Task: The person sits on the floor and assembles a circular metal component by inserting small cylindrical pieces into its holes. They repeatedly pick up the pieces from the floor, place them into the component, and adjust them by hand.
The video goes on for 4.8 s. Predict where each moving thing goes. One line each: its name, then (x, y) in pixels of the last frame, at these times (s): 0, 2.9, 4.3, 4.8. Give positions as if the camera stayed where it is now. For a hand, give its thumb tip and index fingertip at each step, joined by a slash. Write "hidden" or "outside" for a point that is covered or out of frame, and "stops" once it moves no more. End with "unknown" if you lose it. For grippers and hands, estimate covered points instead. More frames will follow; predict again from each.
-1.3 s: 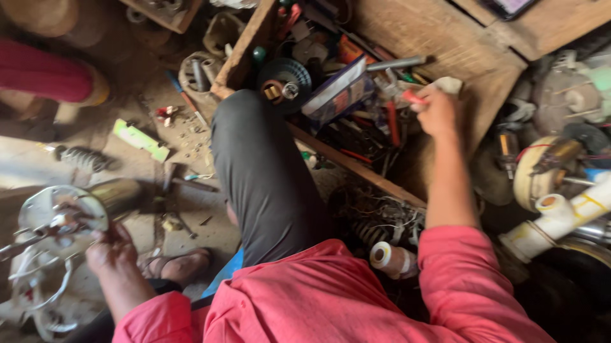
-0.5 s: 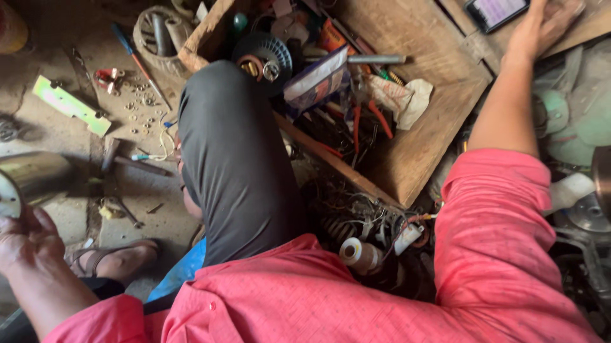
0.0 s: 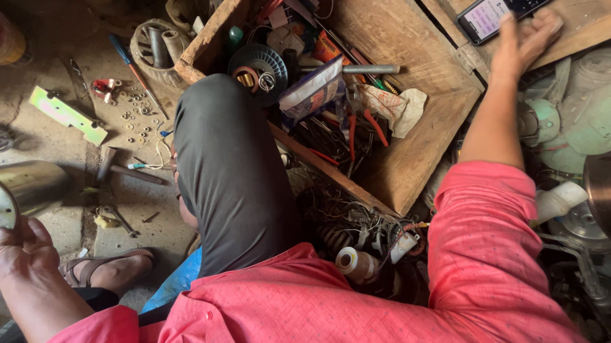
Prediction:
steel cylinder with round metal flange and pipe fittings: (14, 195) (5, 199) (3, 195) (0, 195)
left hand: outside/(1, 210) outside outside outside

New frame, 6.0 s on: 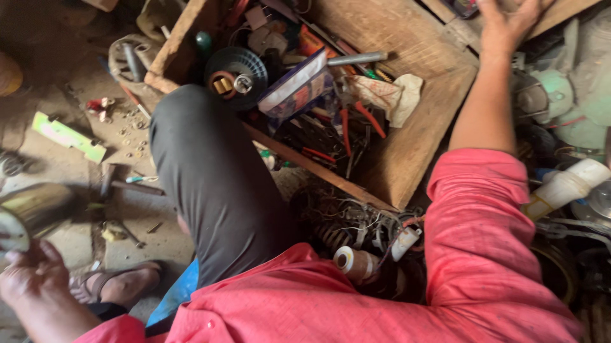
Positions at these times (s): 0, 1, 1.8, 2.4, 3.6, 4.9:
steel cylinder with round metal flange and pipe fittings: (19, 219) (2, 223) outside outside outside outside
left hand: (3, 251)/(6, 243) outside outside outside outside outside

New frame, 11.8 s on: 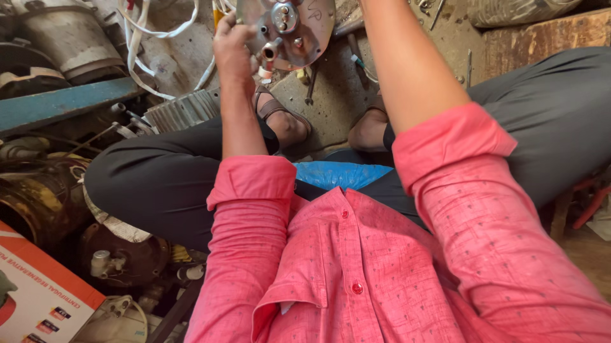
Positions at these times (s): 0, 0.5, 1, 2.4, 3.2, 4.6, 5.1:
steel cylinder with round metal flange and pipe fittings: (285, 27) (298, 33) (272, 11) (284, 13) (274, 12) (279, 17) (276, 3)
left hand: (245, 20)/outside (269, 22)/(259, 1) (249, 4)/outside outside (249, 7)/outside (250, 2)/outside (251, 1)/outside

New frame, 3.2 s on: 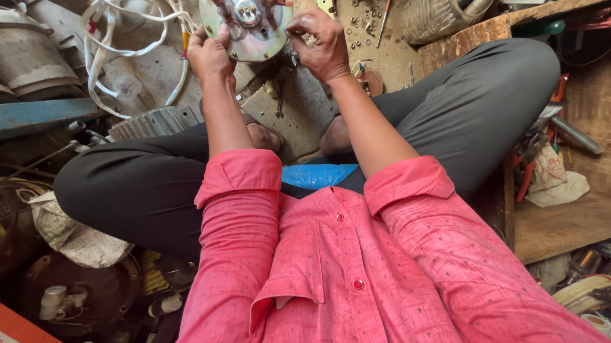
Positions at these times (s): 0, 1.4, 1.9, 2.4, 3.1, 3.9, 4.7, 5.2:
steel cylinder with round metal flange and pipe fittings: (247, 19) (251, 25) (248, 12) (252, 10) (252, 2) (255, 4) (256, 6) (251, 14)
right hand: (289, 31)/(289, 27) (284, 25)/(294, 5) (368, 25)/(369, 17) (356, 13)/(359, 7) (295, 16)/(291, 7) (291, 23)/(290, 13) outside (371, 19)/(374, 12)

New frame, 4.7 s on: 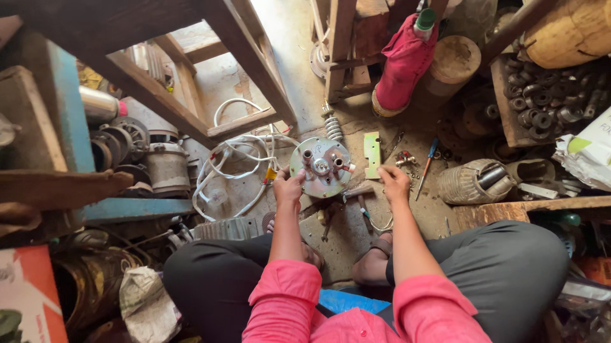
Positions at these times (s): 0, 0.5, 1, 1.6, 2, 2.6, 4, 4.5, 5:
steel cylinder with round metal flange and pipe fittings: (321, 167) (316, 172) (317, 171) (325, 165) (322, 167) (318, 169) (313, 178) stops
left hand: (304, 167)/(296, 163) (300, 172)/(294, 164) (300, 172)/(293, 165) (308, 164)/(299, 157) (306, 165)/(296, 158) (327, 181)/(330, 184) (322, 182)/(330, 189) (322, 181)/(328, 186) (321, 180)/(329, 184)
right hand: (377, 167)/(376, 164) (410, 185)/(413, 180) (379, 186)/(384, 179) (361, 171)/(365, 164) (344, 189)/(344, 183) (334, 197)/(332, 191) (326, 197)/(344, 200) (350, 185)/(337, 197) (342, 190)/(335, 196)

